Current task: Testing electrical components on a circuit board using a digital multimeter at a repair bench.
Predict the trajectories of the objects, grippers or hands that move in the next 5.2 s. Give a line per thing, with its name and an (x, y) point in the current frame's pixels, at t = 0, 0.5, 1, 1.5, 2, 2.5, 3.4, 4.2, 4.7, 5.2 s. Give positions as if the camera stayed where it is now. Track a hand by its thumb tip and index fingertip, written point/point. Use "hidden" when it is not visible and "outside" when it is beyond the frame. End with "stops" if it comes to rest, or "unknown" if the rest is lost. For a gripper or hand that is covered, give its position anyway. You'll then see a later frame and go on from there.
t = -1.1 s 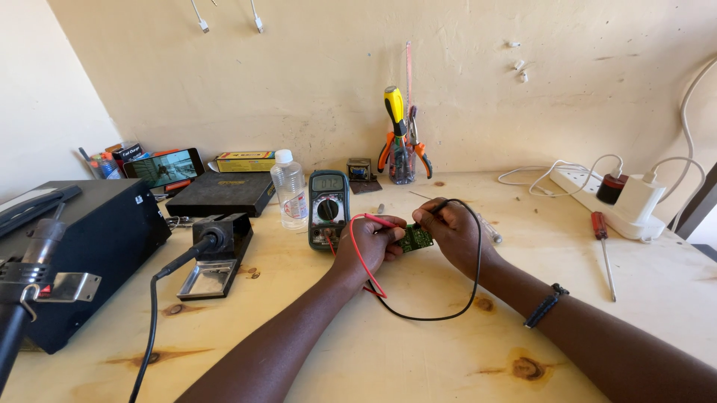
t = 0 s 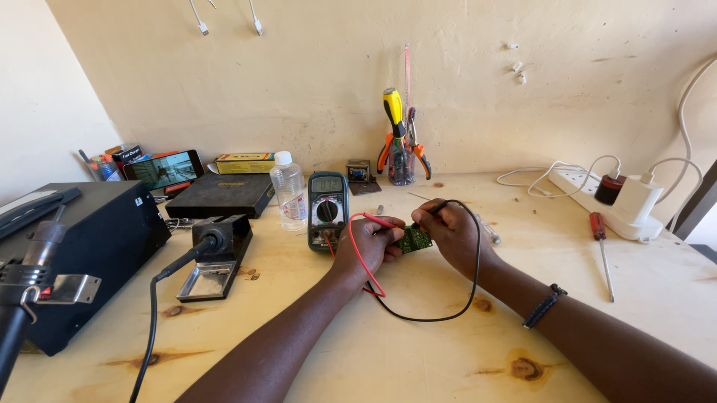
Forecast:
black multimeter probe with lead: (436, 209) (435, 210) (436, 209) (436, 210) (444, 204) (444, 207) (449, 202) (451, 205) (444, 201) (422, 230)
right hand: (417, 211)/(416, 217) (414, 211)/(415, 218) (416, 212)/(416, 217) (417, 211)/(417, 218) (428, 207)/(423, 206) (420, 227)/(419, 208) (425, 214)/(421, 196) (423, 215)/(417, 196) (432, 203)/(423, 193) (434, 232)/(421, 220)

